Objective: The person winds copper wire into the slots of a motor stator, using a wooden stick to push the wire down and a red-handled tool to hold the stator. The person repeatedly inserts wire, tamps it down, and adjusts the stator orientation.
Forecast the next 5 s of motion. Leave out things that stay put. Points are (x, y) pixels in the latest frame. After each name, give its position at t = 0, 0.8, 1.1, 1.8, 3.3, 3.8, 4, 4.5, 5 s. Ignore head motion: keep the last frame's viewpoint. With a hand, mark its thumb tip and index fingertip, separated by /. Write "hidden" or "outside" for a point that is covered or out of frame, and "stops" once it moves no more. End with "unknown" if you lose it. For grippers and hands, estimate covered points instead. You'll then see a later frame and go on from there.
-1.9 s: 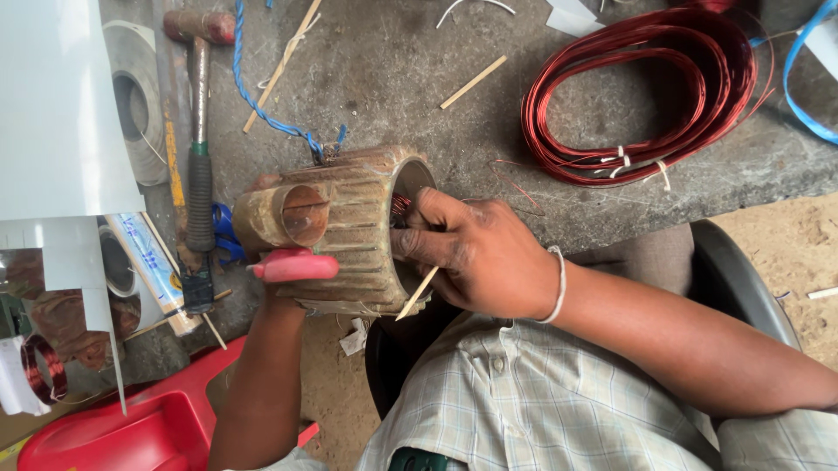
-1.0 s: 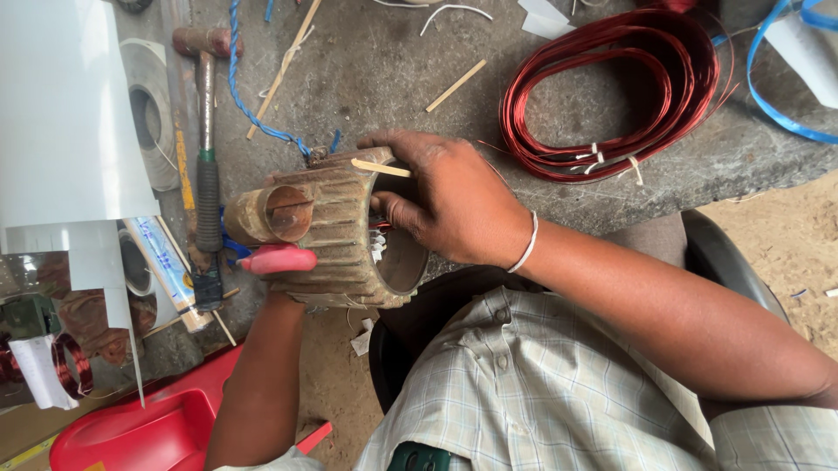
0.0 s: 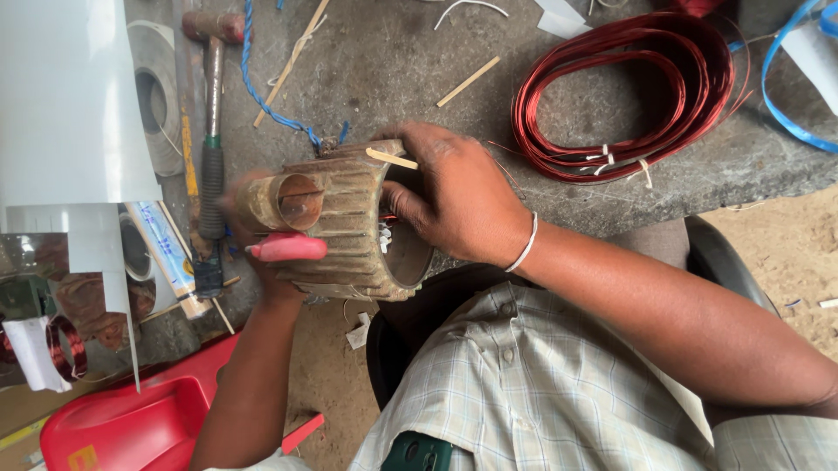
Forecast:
ribbed motor stator with red handle: (340, 222) (340, 222) (339, 224) (339, 225) (417, 188) (502, 157) (516, 156) (491, 163) (486, 154)
left hand: (306, 224)/(289, 193) (304, 195)/(295, 163) (294, 194)/(299, 155) (290, 202)/(307, 153) (358, 179)/(336, 123) (383, 170)/(375, 109) (387, 175)/(374, 106) stops
right hand: (389, 194)/(381, 140) (389, 194)/(378, 138) (387, 195)/(379, 138) (386, 196)/(379, 137) (485, 122)/(480, 85) (706, 149)/(682, 128) (742, 153)/(681, 108) (629, 144)/(581, 100) (609, 119)/(554, 80)

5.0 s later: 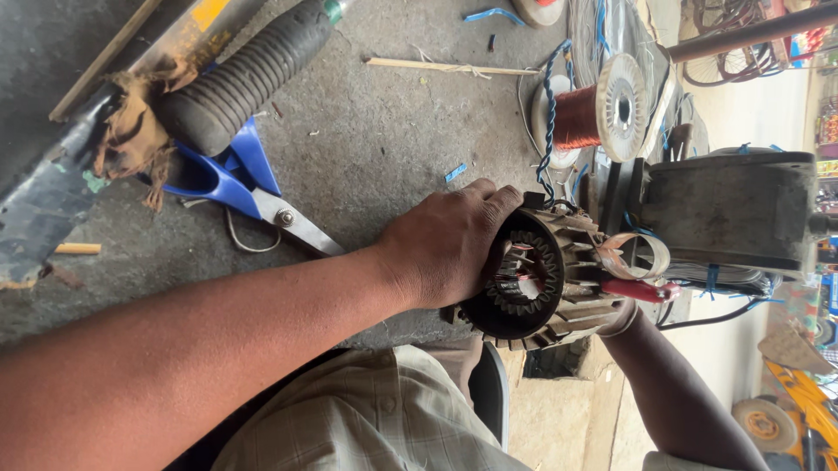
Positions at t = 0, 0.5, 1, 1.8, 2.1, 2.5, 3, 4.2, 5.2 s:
ribbed motor stator with red handle: (540, 272) (540, 273) (542, 271) (546, 277) (548, 277) (546, 277) (548, 281) (545, 287) (541, 251)
left hand: (502, 250)/(513, 196) (501, 255)/(516, 194) (501, 248)/(517, 195) (504, 257)/(521, 197) (502, 255)/(520, 195) (501, 257)/(521, 194) (501, 263)/(520, 195) (484, 246)/(520, 203) (509, 230)/(504, 225)
right hand: (553, 279)/(570, 255) (547, 279)/(558, 255) (556, 296)/(562, 276) (539, 272)/(549, 244) (542, 281)/(555, 252) (552, 291)/(567, 258) (561, 283)/(580, 246) (543, 251)/(556, 208) (584, 236)/(560, 211)

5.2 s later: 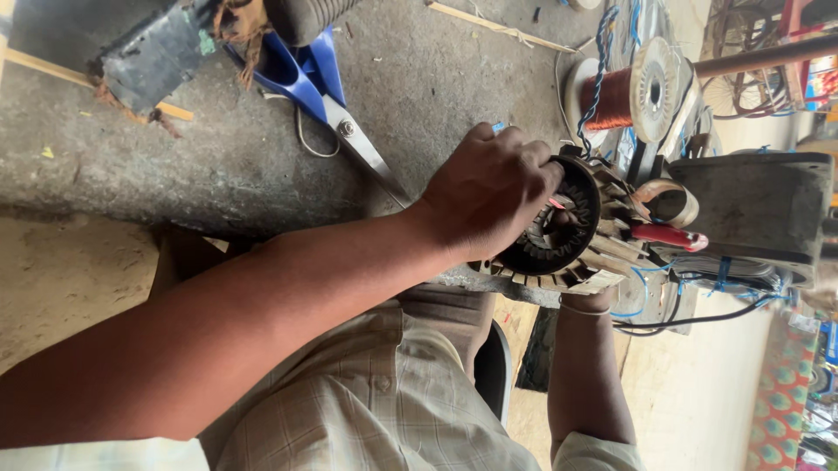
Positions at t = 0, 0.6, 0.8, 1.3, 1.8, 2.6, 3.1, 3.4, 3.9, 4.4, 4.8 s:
left hand: (538, 190)/(533, 186) (526, 194)/(527, 191) (523, 190)/(536, 179) (527, 197)/(552, 174) (529, 205)/(548, 176) (535, 198)/(550, 188) (535, 201)/(543, 189) (525, 193)/(545, 161) (527, 196)/(550, 164) stops
right hand: (603, 217)/(582, 192) (624, 272)/(622, 247) (607, 275)/(601, 252) (579, 241)/(576, 218) (557, 215)/(551, 187) (562, 230)/(555, 204) (556, 222)/(546, 196) (579, 241)/(572, 215) (553, 219)/(541, 192) stops

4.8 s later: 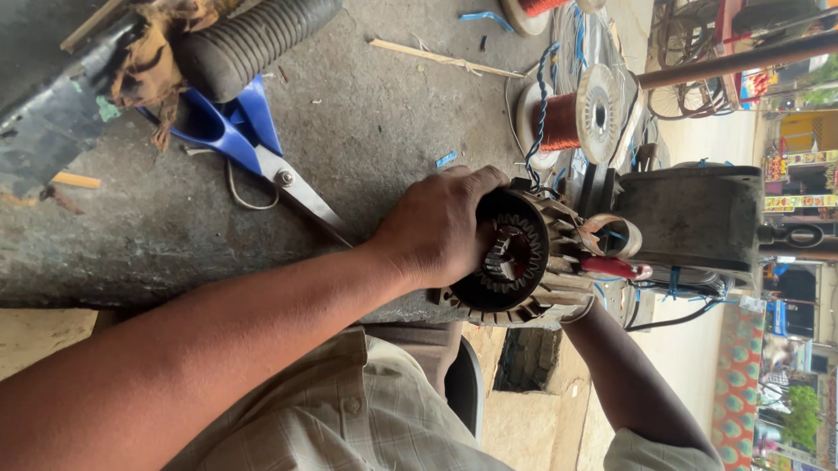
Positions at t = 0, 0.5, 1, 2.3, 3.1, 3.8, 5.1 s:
left hand: (483, 228)/(500, 185) (482, 237)/(511, 198) (476, 241)/(467, 235) (478, 231)/(492, 208) (487, 219)/(506, 188) (490, 225)/(506, 191) (488, 220)/(509, 182)
right hand: (518, 239)/(504, 215) (515, 238)/(502, 214) (516, 237)/(503, 213) (522, 235)/(505, 214) (516, 232)/(497, 211) (511, 225)/(493, 204) (605, 258)/(583, 235)

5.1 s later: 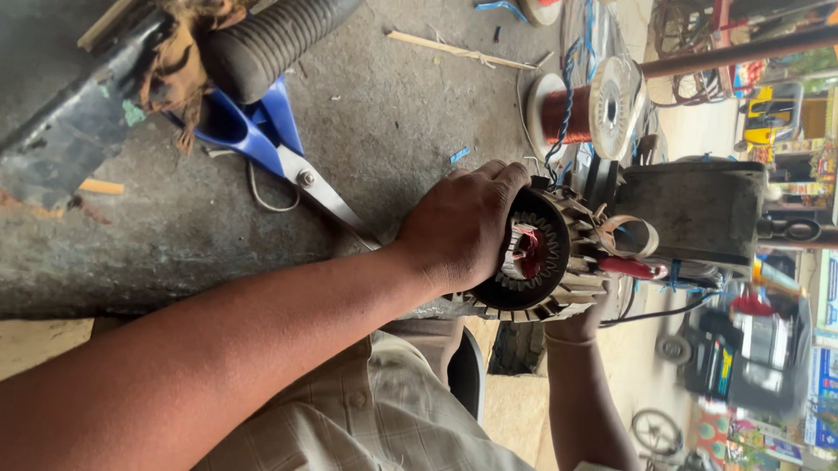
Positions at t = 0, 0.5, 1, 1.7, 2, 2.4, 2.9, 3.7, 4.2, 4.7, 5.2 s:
right hand: (609, 252)/(587, 228) (546, 261)/(554, 236) (516, 234)/(517, 208) (511, 236)/(511, 210) (515, 236)/(516, 211) (518, 234)/(520, 208) (515, 234)/(516, 209) (522, 237)/(523, 212) (525, 240)/(524, 216) (529, 241)/(530, 217) (515, 231)/(516, 206)

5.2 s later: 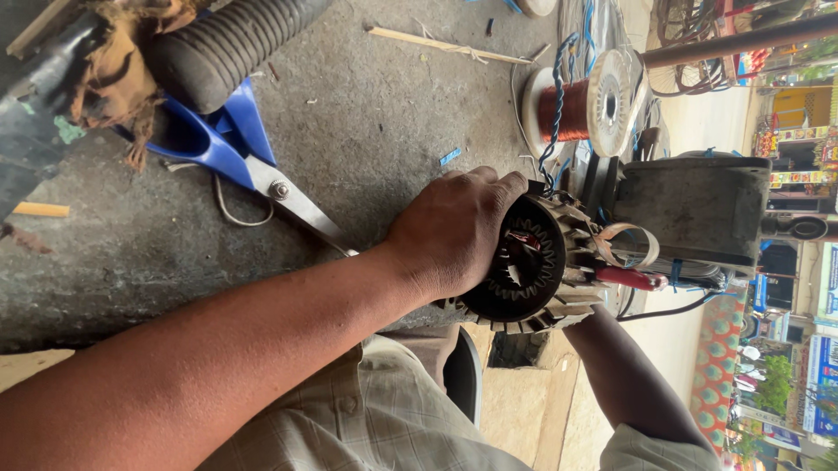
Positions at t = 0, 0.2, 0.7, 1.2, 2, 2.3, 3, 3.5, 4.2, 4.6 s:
ribbed motor stator with red handle: (538, 262) (537, 261) (534, 259) (534, 258) (529, 260) (527, 258) (528, 258) (461, 249) (424, 249) (393, 248)
short flat wooden stick: hidden hidden hidden hidden hidden hidden (711, 297) (625, 260) (486, 200) (464, 199)
left hand: (503, 225)/(516, 193) (502, 226)/(516, 192) (502, 225)/(517, 193) (499, 220)/(515, 191) (495, 225)/(516, 189) (491, 223)/(512, 186) (482, 213)/(495, 156) (415, 212)/(421, 189) (388, 218)/(368, 192) (341, 193)/(307, 143)
right hand: (511, 230)/(512, 205) (509, 232)/(509, 207) (515, 237)/(516, 212) (511, 233)/(512, 208) (508, 232)/(510, 209) (508, 232)/(510, 210) (691, 307)/(704, 290) (534, 213)/(527, 188) (461, 244)/(495, 179) (450, 239)/(471, 183)

